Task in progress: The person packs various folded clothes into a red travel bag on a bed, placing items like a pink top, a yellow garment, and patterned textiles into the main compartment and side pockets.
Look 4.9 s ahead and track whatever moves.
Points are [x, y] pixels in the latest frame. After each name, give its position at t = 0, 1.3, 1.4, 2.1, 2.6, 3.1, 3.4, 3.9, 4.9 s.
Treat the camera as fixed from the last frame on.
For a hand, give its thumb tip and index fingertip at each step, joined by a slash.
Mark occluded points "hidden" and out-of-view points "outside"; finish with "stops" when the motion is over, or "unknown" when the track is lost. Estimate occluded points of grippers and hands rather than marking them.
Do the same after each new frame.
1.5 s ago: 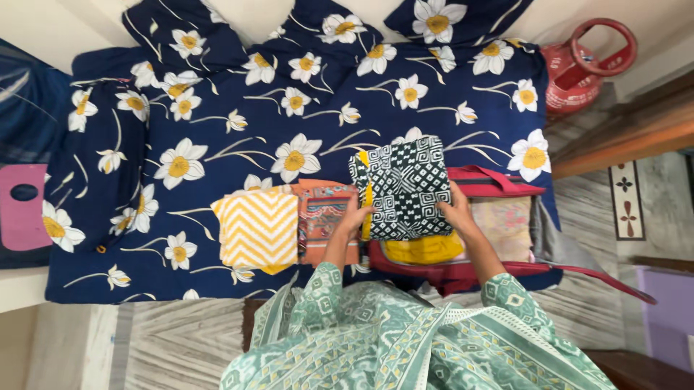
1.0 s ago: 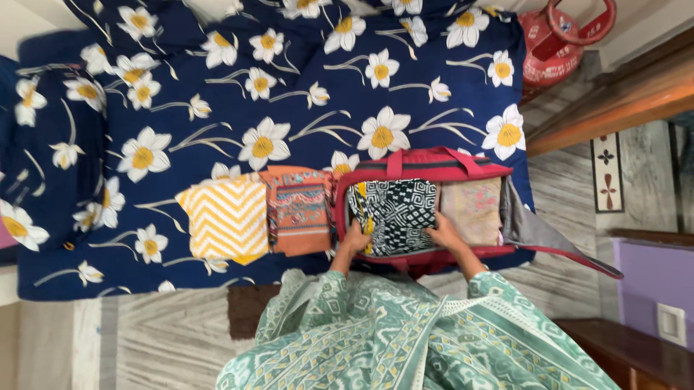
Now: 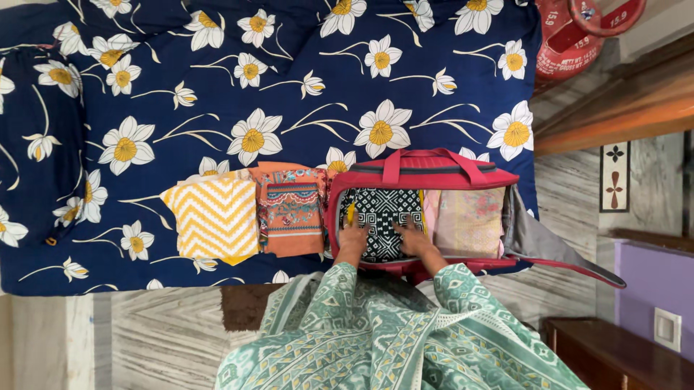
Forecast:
yellow and white chevron garment: [215, 218] [215, 218] [215, 218] [221, 220] [231, 215] [229, 211] [223, 225] [232, 231] [451, 215]
left hand: [362, 240]/[368, 224] [292, 231]/[280, 214] [273, 233]/[258, 217] [231, 247]/[204, 237] [244, 236]/[223, 252] [247, 234]/[227, 248] [235, 237]/[230, 241] [219, 246]/[235, 234] [414, 232]/[415, 212]
right hand: [401, 247]/[388, 219] [339, 218]/[338, 196] [321, 216]/[320, 196] [258, 226]/[253, 206] [244, 200]/[240, 175] [222, 202]/[223, 181] [218, 223]/[217, 209] [230, 226]/[227, 217] [487, 228]/[488, 216]

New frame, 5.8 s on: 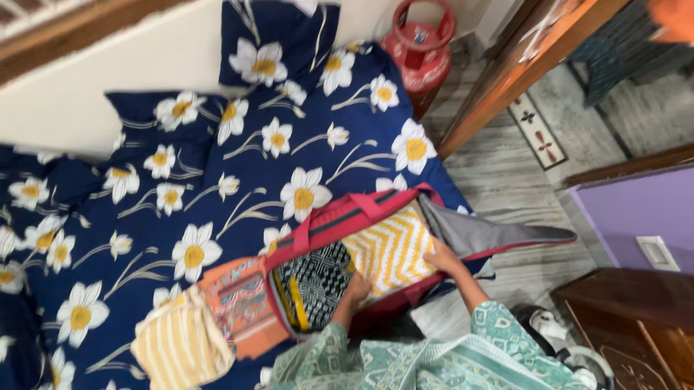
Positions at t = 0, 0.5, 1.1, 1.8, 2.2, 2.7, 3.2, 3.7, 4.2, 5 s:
yellow and white chevron garment: [390, 253] [389, 236] [391, 246] [401, 242] stops
beige and white striped garment: [182, 342] [182, 342] [182, 342] [182, 342] [182, 342] [178, 350] [191, 343] [180, 355] [220, 327] [349, 290]
left hand: [377, 277]/[375, 263] [376, 259]/[360, 237] [365, 268]/[359, 255] [199, 342]/[196, 340] [172, 376]/[164, 374] [209, 361]/[188, 359] [189, 365]/[174, 364] [146, 380]/[137, 374] [202, 347]/[208, 329] [323, 302]/[327, 290]
right hand: [419, 253]/[419, 232] [415, 252]/[407, 232] [408, 258]/[408, 237] [255, 285]/[250, 268] [214, 320]/[210, 306] [195, 335]/[187, 314] [180, 347]/[189, 325] [178, 353]/[180, 342] [187, 349]/[195, 309] [335, 284]/[340, 272]

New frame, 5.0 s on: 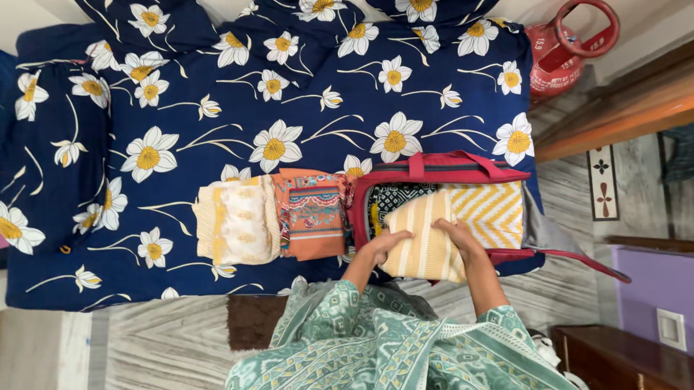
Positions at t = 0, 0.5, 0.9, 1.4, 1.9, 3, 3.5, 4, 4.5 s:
beige and white striped garment: [423, 238] [413, 209] [400, 211] [406, 214] [410, 228] [395, 217] stops
white garment with yellow motifs: [242, 221] [242, 221] [242, 221] [242, 221] [242, 221] [249, 220] [256, 222] [253, 219] [259, 214]
left hand: [412, 235]/[411, 228] [403, 216]/[382, 192] [383, 238]/[386, 207] [401, 244]/[402, 219] [401, 239]/[395, 213] [249, 243]/[236, 228] [246, 238]/[223, 229] [245, 230]/[230, 227] [252, 227]/[247, 221]
right hand: [434, 223]/[434, 216] [433, 211]/[443, 187] [413, 241]/[409, 215] [429, 251]/[428, 223] [440, 229]/[449, 204] [270, 231]/[274, 215] [268, 238]/[278, 221] [257, 230]/[272, 217] [267, 225]/[275, 210]

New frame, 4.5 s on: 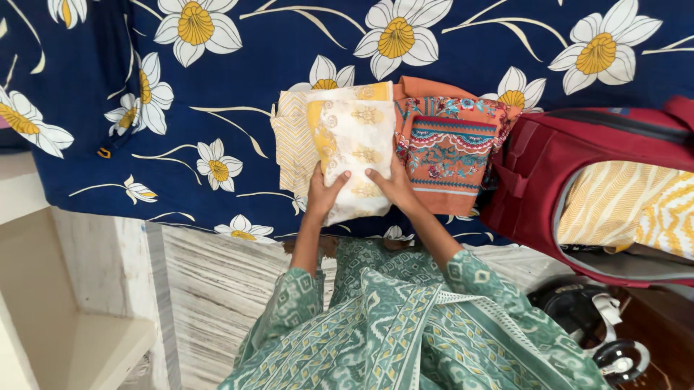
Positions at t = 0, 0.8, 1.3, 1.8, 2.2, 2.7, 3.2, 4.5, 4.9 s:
white garment with yellow motifs: [354, 149] [529, 154] [661, 181] [622, 188] [616, 179] [609, 182] [642, 195] [641, 206] [641, 206]
cream fine-zigzag garment: [294, 143] [294, 143] [294, 143] [294, 143] [294, 143] [294, 143] [294, 143] [294, 143] [306, 158]
left hand: [349, 173]/[337, 158] [551, 203]/[534, 169] [649, 227]/[656, 201] [639, 240]/[638, 211] [632, 231]/[626, 186] [620, 233]/[619, 190] [653, 228]/[667, 195] [305, 160]/[284, 137] [271, 128]/[250, 113]
right hand: [368, 171]/[378, 146] [598, 207]/[619, 172] outside outside [692, 213]/outside [657, 222]/outside outside [365, 163]/[381, 120] [334, 151]/[360, 116]

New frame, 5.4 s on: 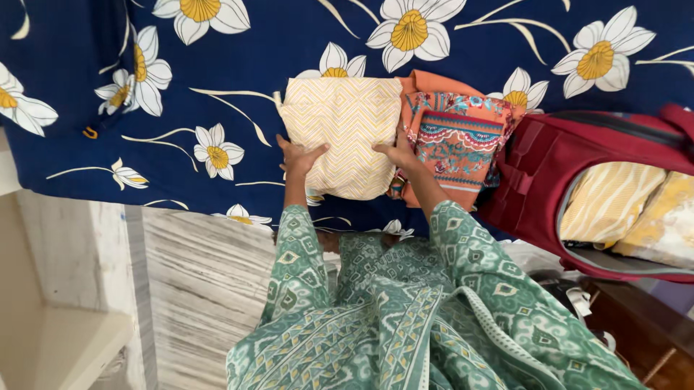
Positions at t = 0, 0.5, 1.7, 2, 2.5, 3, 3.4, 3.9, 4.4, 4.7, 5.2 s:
cream fine-zigzag garment: [343, 135] [349, 145] [554, 161] [650, 192] outside [640, 242] [623, 232] [626, 235] [608, 224] [604, 222] [635, 220]
left hand: [326, 148]/[273, 137] [327, 148]/[316, 136] [533, 188]/[499, 157] [647, 217]/[613, 183] outside [627, 283]/[617, 254] [620, 247]/[609, 227] [611, 237]/[636, 207] [601, 246]/[641, 197] [601, 252]/[645, 192] [617, 272]/[664, 229]
right hand: [373, 146]/[388, 122] [380, 139]/[403, 107] [675, 193]/outside outside outside outside outside outside [639, 271]/outside [632, 269]/outside outside

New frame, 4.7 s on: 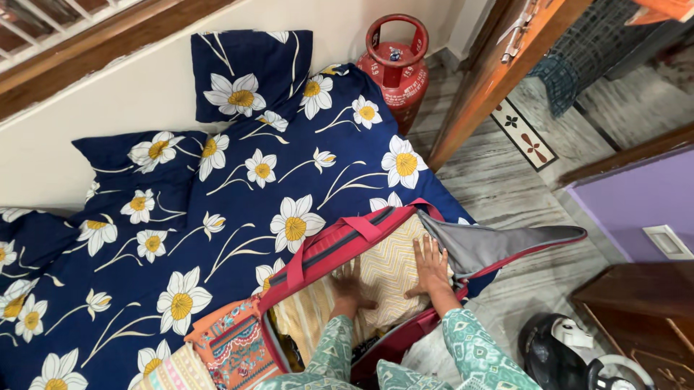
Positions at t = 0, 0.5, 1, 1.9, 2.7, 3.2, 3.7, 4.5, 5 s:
cream fine-zigzag garment: [390, 275] [394, 262] [406, 251] stops
pastel multicolour striped garment: [179, 374] [179, 374] [179, 374] [202, 386] [239, 354] [214, 374] [213, 368] [316, 277] [335, 305]
left hand: [376, 308]/[355, 254] [392, 314]/[375, 268] [333, 339]/[310, 297] outside [223, 373]/[216, 379] outside outside [309, 325]/[285, 306] [335, 342]/[317, 327]
right hand: [407, 300]/[418, 238] [406, 270]/[429, 232] [362, 272]/[375, 232] outside/[205, 355] [234, 376]/[244, 360] outside/[214, 374] outside/[214, 373] [331, 310]/[324, 289] [354, 337]/[350, 317]

